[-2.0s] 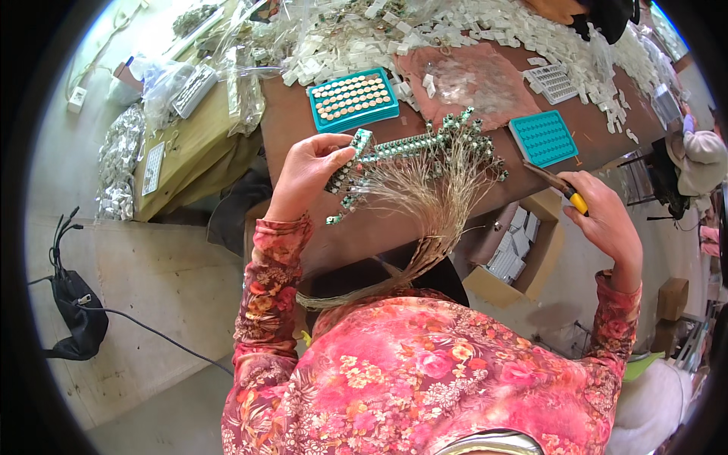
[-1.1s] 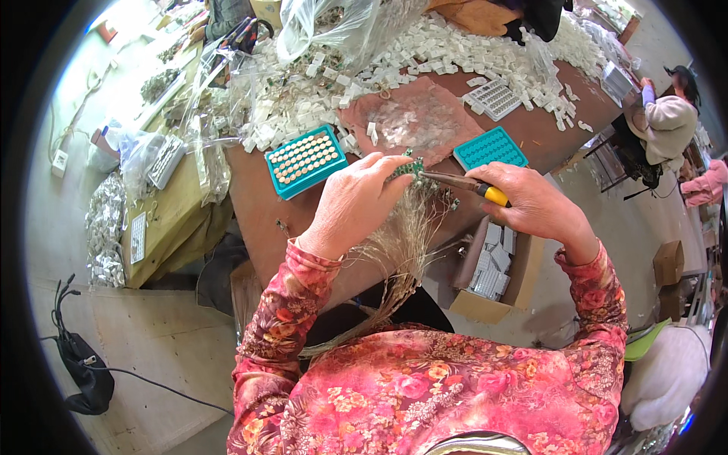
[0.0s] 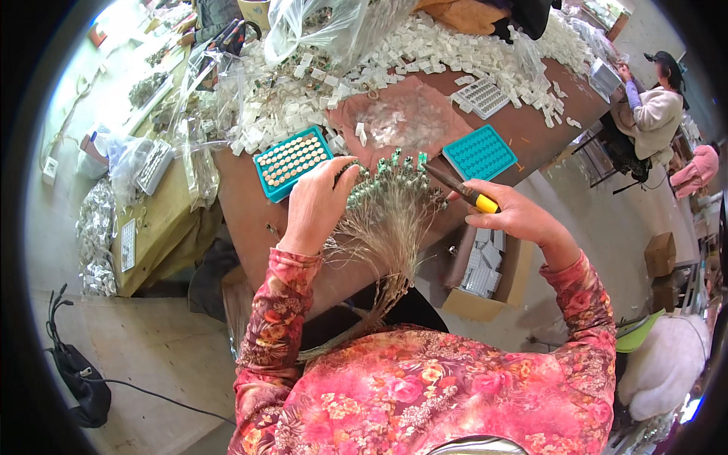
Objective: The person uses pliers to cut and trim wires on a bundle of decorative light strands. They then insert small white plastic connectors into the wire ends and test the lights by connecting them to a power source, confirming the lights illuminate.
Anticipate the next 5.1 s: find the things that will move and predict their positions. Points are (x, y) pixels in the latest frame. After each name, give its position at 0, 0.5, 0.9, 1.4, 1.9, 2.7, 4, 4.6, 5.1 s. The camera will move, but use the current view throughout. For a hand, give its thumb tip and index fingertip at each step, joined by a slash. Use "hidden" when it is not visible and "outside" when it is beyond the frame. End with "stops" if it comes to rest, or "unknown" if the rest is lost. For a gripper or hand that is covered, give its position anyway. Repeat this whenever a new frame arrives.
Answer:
yellow-handled pliers: (468, 192) (472, 197) (469, 201) (482, 206) (490, 221) (479, 194) (467, 187) (461, 185) (479, 165)
bundle of wire light strands with green circuit boards: (390, 216) (388, 218) (385, 218) (383, 220) (387, 220) (392, 231) (397, 232) (389, 226) (391, 224)
left hand: (355, 169)/(350, 161) (356, 176)/(362, 158) (354, 186)/(365, 158) (351, 190)/(362, 161) (354, 184)/(357, 164) (409, 181)/(414, 165) (399, 176)/(393, 159) (396, 186)/(397, 169) (384, 178)/(383, 163)
right hand: (471, 223)/(457, 198) (470, 224)/(462, 191) (467, 228)/(459, 191) (480, 233)/(471, 204) (491, 248)/(486, 223) (484, 219)/(473, 184) (485, 200)/(470, 174) (476, 206)/(459, 175) (497, 179)/(486, 154)

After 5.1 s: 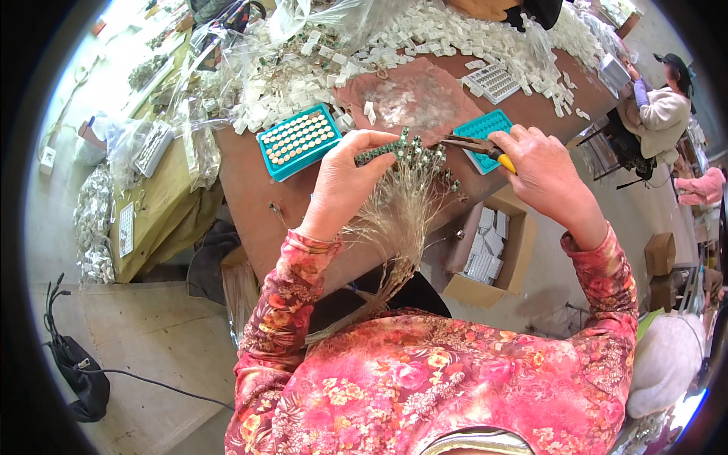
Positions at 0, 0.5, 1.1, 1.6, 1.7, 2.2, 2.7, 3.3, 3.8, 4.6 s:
yellow-handled pliers: (491, 149) (467, 168) (465, 168) (488, 153) (477, 163) (465, 165) (461, 170) (473, 163) (451, 177) (461, 176)
left hand: (395, 157)/(394, 141) (402, 161)/(394, 146) (400, 157)/(396, 142) (383, 152)/(388, 139) (388, 154)/(392, 141) (393, 158)/(389, 143) (390, 153)/(393, 142) (386, 149)/(396, 141) (379, 159)/(396, 147) (389, 142)/(396, 132)
right hand: (509, 164)/(498, 138) (483, 185)/(469, 157) (478, 188)/(462, 158) (503, 171)/(492, 145) (491, 179)/(480, 151) (488, 177)/(474, 156) (470, 185)/(462, 162) (487, 182)/(474, 151) (460, 192)/(446, 168) (473, 187)/(454, 160)

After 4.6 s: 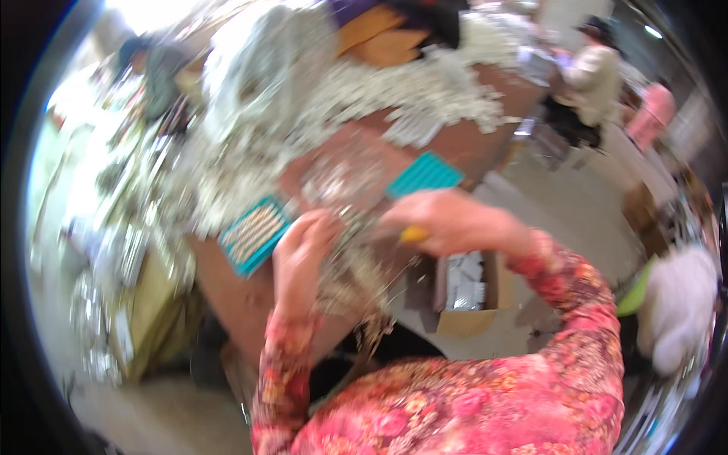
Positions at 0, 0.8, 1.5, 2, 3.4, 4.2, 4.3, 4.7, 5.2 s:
yellow-handled pliers: (400, 231) (467, 273) (453, 281) (445, 284) (449, 242) (432, 201) (420, 182) (376, 131) (366, 133)
left hand: (328, 221)/(333, 209) (260, 295)/(256, 284) (289, 331)/(281, 303) (280, 329)/(273, 311) (275, 275)/(282, 253) (256, 339)/(256, 329) (259, 346)/(258, 336) (268, 348)/(266, 339) (271, 350)/(268, 342)
right hand: (415, 237)/(389, 219) (459, 288)/(456, 264) (447, 297)/(441, 273) (437, 305)/(433, 282) (446, 262)/(446, 235) (436, 221)/(431, 192) (426, 203)/(422, 176) (378, 147)/(383, 131) (364, 139)/(370, 124)

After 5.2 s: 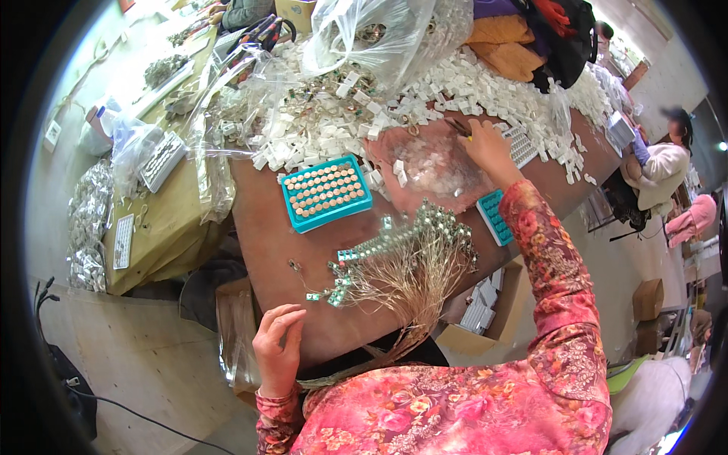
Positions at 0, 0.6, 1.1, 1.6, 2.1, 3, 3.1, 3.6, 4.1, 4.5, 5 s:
single wire light strand with circuit board: hidden hidden hidden (467, 328) (463, 291) (480, 272) (475, 277) (433, 268) (375, 278) (356, 291) (356, 296)
small white plastic battery case: (399, 172) (399, 172) (399, 172) (399, 172) (399, 172) (399, 172) (399, 174) (372, 181) (344, 274) (344, 275) (348, 281)
left hand: (299, 322)/(300, 314) (304, 324)/(303, 320) (309, 315)/(301, 293) (319, 297)/(319, 272) (339, 330)/(343, 315) (391, 171)/(404, 165) (392, 170)/(405, 168) (371, 179)/(386, 169) (346, 288)/(350, 260) (347, 292)/(340, 275) (353, 300)/(344, 287)
right hand: (459, 137)/(469, 125) (412, 113)/(413, 108) (477, 191)/(471, 171) (478, 308)/(469, 307) (475, 295)/(463, 286) (482, 275)/(483, 269) (480, 283)/(480, 278) (442, 272)/(435, 260) (388, 275)/(382, 274) (368, 286)/(361, 287) (365, 295)/(363, 298)

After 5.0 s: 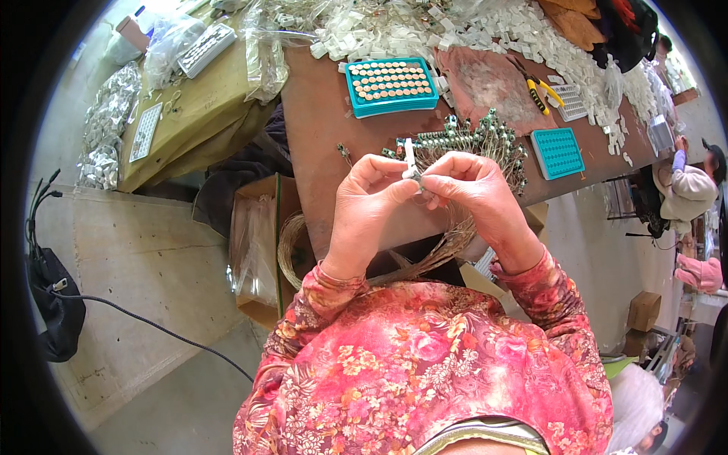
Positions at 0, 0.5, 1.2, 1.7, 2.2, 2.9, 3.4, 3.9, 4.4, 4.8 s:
single wire light strand with circuit board: (417, 180) (421, 184) (416, 185) (412, 190) (416, 169) (406, 140) (408, 141) (410, 140) (417, 143) (420, 149)
small white plastic battery case: (411, 163) (414, 168) (406, 165) (403, 168) (407, 155) (401, 127) (403, 128) (405, 128) (416, 129) (418, 133)
button cell battery: hidden hidden hidden hidden hidden hidden hidden (427, 73) (414, 136) (412, 136)
left hand: (412, 183)/(404, 170) (415, 192)/(406, 177) (409, 185)/(395, 174) (402, 186)/(390, 176) (396, 162)/(404, 159) (388, 136)/(392, 132) (389, 137)/(392, 132) (392, 137)/(393, 132) (406, 142)/(404, 137) (401, 139)/(405, 136)
right hand: (429, 178)/(425, 183) (427, 189)/(423, 191) (424, 200)/(422, 196) (423, 205)/(420, 202) (416, 187)/(417, 184) (422, 65)/(420, 60) (429, 67)/(426, 61) (429, 72)/(429, 64) (423, 141)/(423, 133) (430, 140)/(424, 132)

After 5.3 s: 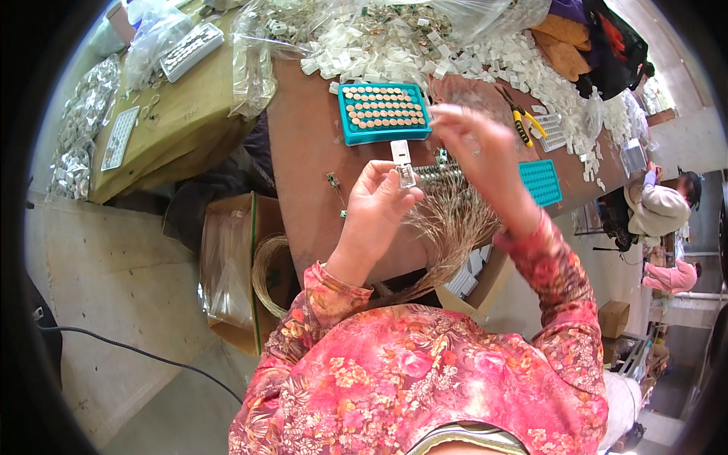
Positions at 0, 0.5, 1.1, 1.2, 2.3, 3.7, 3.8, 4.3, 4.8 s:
single wire light strand with circuit board: (406, 176) (406, 177) (411, 182) (411, 183) (421, 200) (418, 184) (416, 184) stops
small white plastic battery case: (403, 164) (403, 163) (411, 166) (411, 167) (420, 196) (416, 178) (415, 177) stops
button cell battery: hidden (418, 107) (409, 176) (408, 176) hidden hidden hidden hidden hidden
left hand: (390, 170)/(395, 167) (391, 169)/(393, 165) (400, 178)/(402, 173) (401, 179)/(403, 173) (402, 189)/(421, 180) (401, 178)/(400, 166) (402, 178)/(401, 166) (398, 169)/(401, 159) (395, 171)/(399, 161)
right hand: (434, 138)/(434, 124) (420, 105)/(419, 97) (418, 177)/(420, 168) (418, 180)/(419, 171) (426, 210)/(422, 185) (471, 111)/(471, 112) (475, 111)/(474, 111) (470, 118)/(468, 113) (478, 110)/(478, 115)

